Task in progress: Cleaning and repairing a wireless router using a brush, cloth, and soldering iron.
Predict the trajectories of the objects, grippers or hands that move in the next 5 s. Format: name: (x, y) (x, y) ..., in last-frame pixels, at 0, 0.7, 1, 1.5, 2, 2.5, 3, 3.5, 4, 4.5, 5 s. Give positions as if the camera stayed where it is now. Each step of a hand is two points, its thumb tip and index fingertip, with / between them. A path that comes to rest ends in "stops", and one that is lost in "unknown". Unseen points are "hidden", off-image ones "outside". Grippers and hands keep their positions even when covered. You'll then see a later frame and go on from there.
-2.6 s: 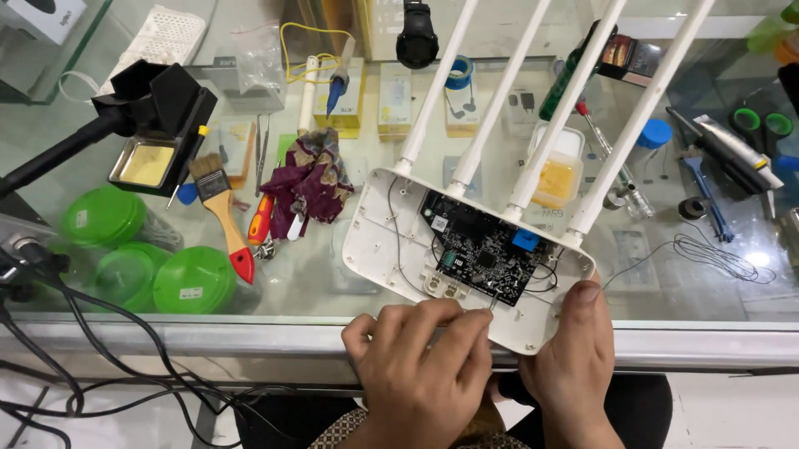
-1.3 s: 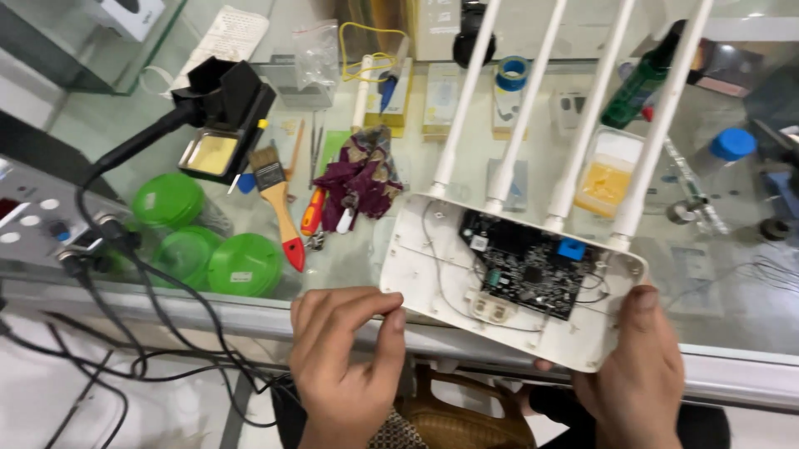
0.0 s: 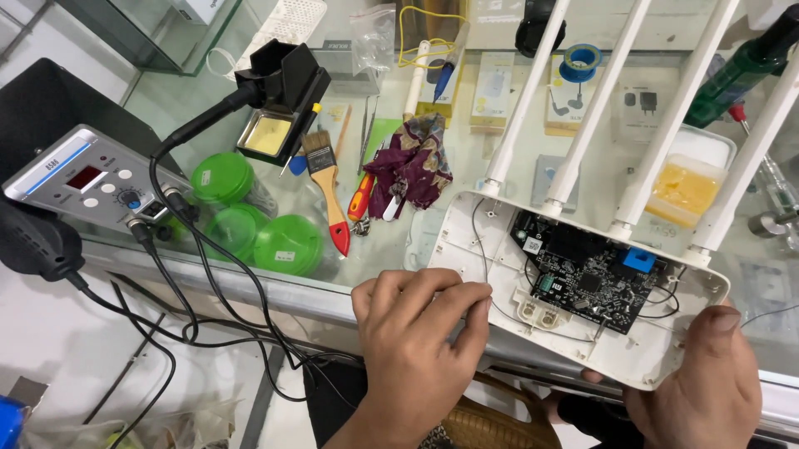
open white router with four antennas: (577, 287) (580, 291) (575, 289) (593, 275) (587, 273) (518, 290) (519, 291) stops
white perforated router cover: (277, 35) (277, 35) (277, 35) (277, 35) (277, 35) (277, 35) (277, 35) (277, 35) (277, 35) (300, 9) outside
left hand: (485, 293)/(486, 294) (475, 248)/(475, 236) (477, 242)/(480, 237) (530, 303)/(521, 300) (530, 307)/(516, 288) (394, 282)/(408, 237) (416, 283)/(419, 246) (414, 266)/(405, 221) (328, 15)/(342, 11) (310, 31)/(320, 35) (284, 14)/(286, 22)
right hand: (731, 307)/(670, 298) (721, 319)/(666, 296) (719, 313)/(667, 288) (738, 362)/(687, 301) (721, 360)/(675, 300) (663, 277)/(644, 254) (634, 285)/(631, 258) (662, 280)/(651, 232) (665, 267)/(642, 271) (641, 261)/(625, 260) (646, 264)/(628, 262)

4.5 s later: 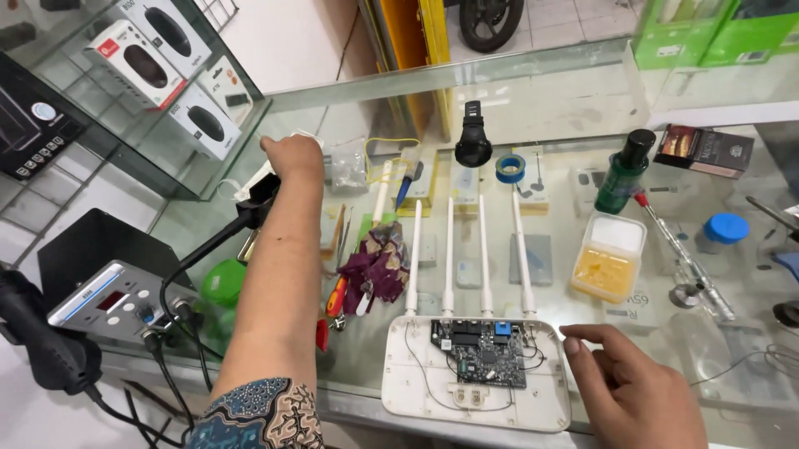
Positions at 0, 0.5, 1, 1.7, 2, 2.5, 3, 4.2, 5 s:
open white router with four antennas: (476, 373) (476, 373) (471, 375) (405, 279) (377, 256) (379, 249) stops
white perforated router cover: (290, 152) (292, 154) (290, 279) (236, 313) (236, 319) (289, 310) (507, 382) (562, 301) (511, 271)
paintbrush with red-tipped wooden handle: (321, 324) (321, 324) (321, 324) (321, 324) (321, 324) (321, 324) (321, 324) (368, 346) (427, 360)
left hand: (298, 166)/(308, 166) (259, 186)/(261, 189) (260, 314)/(267, 312) (206, 352)/(202, 327) (202, 346)/(210, 330) (249, 328)/(255, 320) outside/(484, 405) (384, 340)/(398, 353) (445, 335)/(466, 331)
right hand: (572, 345)/(565, 344) (573, 349)/(564, 347) (502, 442)/(519, 321) (435, 341)/(441, 224) (395, 301)/(395, 207) (430, 337)/(438, 279) outside/(519, 336) (686, 322)/(554, 228) (552, 311)/(535, 265)

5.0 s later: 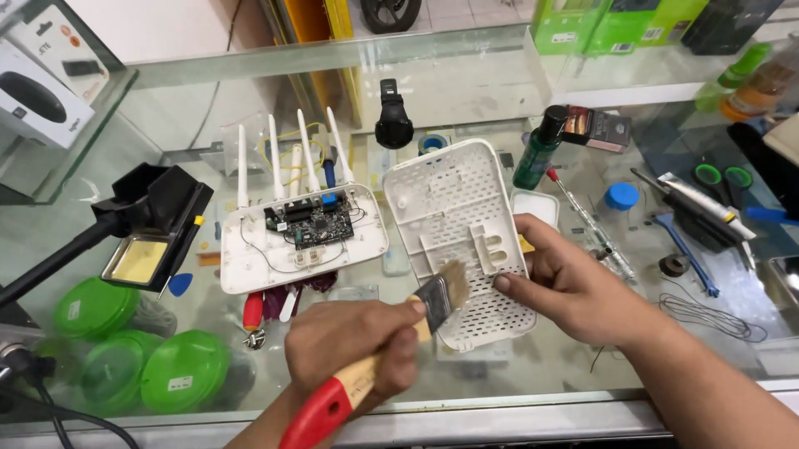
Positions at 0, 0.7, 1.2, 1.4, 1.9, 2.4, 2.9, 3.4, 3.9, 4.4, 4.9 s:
white perforated router cover: (459, 244) (452, 266) (457, 265) (464, 251) (496, 215) (493, 216) (498, 228) (507, 218) (506, 224) (495, 239) (453, 254)
paintbrush with red-tipped wooden handle: (381, 354) (389, 321) (400, 326) (409, 330) (418, 358) (440, 372) (427, 352) (401, 345) (372, 307) (380, 352) (451, 352)
left hand: (402, 323)/(423, 315) (439, 305)/(436, 288) (432, 313)/(445, 310) (442, 321)/(451, 325) (474, 354)/(468, 339) (478, 367)/(476, 380) (457, 343)/(445, 367) (430, 344)/(443, 348) (398, 293)/(416, 284) (417, 356)/(427, 357) (488, 369)/(479, 319)
right hand: (499, 282)/(478, 237) (482, 304)/(462, 253) (488, 303)/(471, 260) (496, 292)/(480, 235) (521, 270)/(523, 221) (516, 270)/(519, 227) (526, 271)/(523, 224) (533, 268)/(539, 221) (536, 267)/(538, 216) (531, 270)/(524, 218) (490, 311)/(481, 277)

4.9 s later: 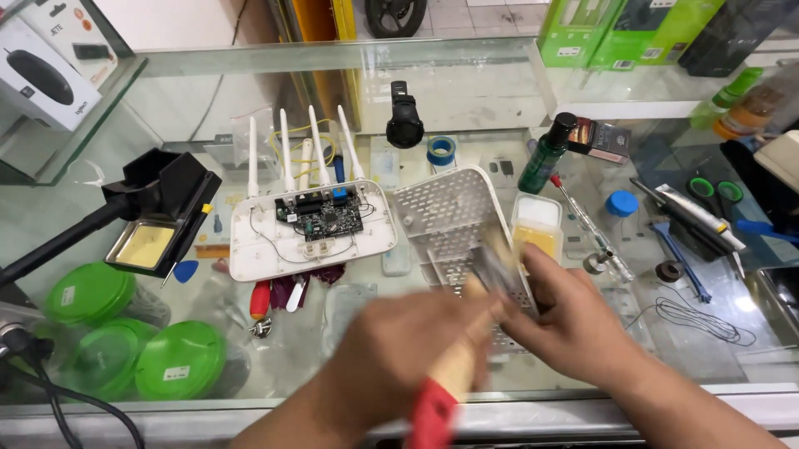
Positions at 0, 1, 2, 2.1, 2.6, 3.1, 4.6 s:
white perforated router cover: (462, 249) (470, 274) (616, 407) (659, 407) (662, 257) (596, 431) (603, 428)
paintbrush with red-tipped wooden handle: (464, 339) (392, 301) (453, 424) (463, 410) (489, 334) outside outside
left hand: (502, 355)/(499, 305) (409, 294)/(430, 288) (522, 446)/(502, 438) (535, 440)/(516, 426) (522, 345)/(530, 292) outside/(431, 420) outside
right hand: (496, 305)/(488, 273) (509, 311)/(497, 261) (749, 426)/(587, 301) outside/(607, 295) (785, 141)/(563, 180) (709, 420)/(557, 337) (711, 443)/(539, 357)

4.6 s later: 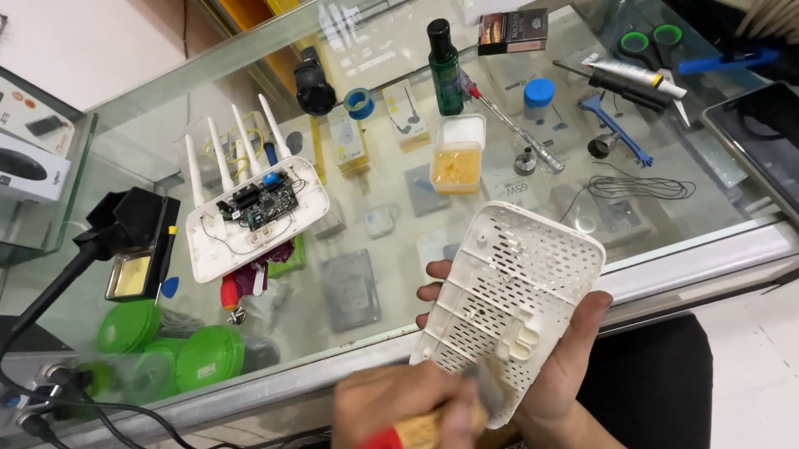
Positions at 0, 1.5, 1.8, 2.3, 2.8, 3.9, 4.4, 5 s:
white perforated router cover: (509, 312) (506, 297) (508, 299) (509, 305) (500, 317) (496, 337) (510, 340) (527, 344)
paintbrush with red-tipped wooden handle: (431, 422) (375, 420) (420, 443) (402, 390) (403, 379) (452, 391) (457, 374) (308, 322)
left hand: (466, 386)/(479, 387) (393, 422)/(404, 403) (433, 437)/(433, 412) (451, 399)/(440, 370) (431, 386)/(431, 348) (542, 403)/(502, 386) (532, 379)/(512, 340) (343, 297)/(358, 269)
right hand: (607, 296)/(448, 265) (600, 311)/(489, 231) (608, 310)/(489, 234) (599, 306)/(480, 236) (596, 329)/(452, 261) (594, 348)/(435, 298) unknown

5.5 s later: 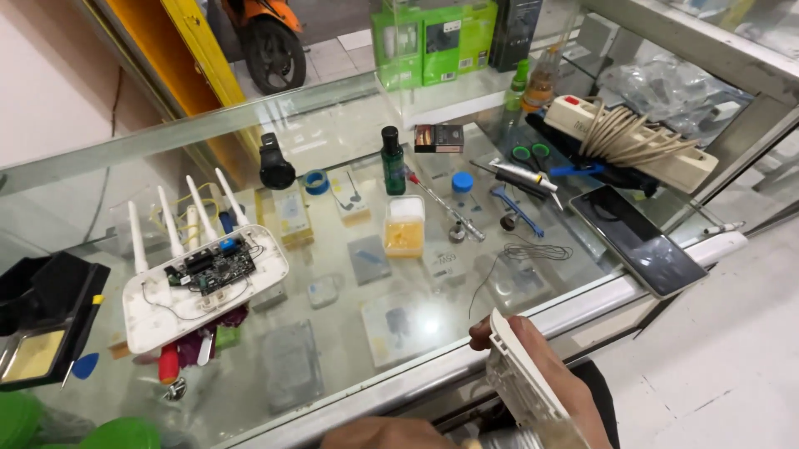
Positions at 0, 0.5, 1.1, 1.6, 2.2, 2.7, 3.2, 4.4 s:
white perforated router cover: (531, 389) (538, 397) (517, 401) (520, 380) (553, 318) (549, 316) (537, 318) (462, 396)
paintbrush with red-tipped wooden handle: (484, 442) (351, 425) (335, 420) (408, 446) outside outside (389, 435) outside
left hand: (445, 447)/(465, 445) (335, 413)/(385, 371) (350, 391)/(405, 364) (419, 411)/(436, 398) outside outside outside/(421, 424) outside/(323, 431)
right hand: (509, 363)/(480, 322) (516, 332)/(467, 345) (532, 346)/(507, 314) (549, 318)/(528, 293) (609, 309)/(600, 279) (607, 308)/(607, 283) (580, 312)/(559, 281) (489, 372)/(469, 350)

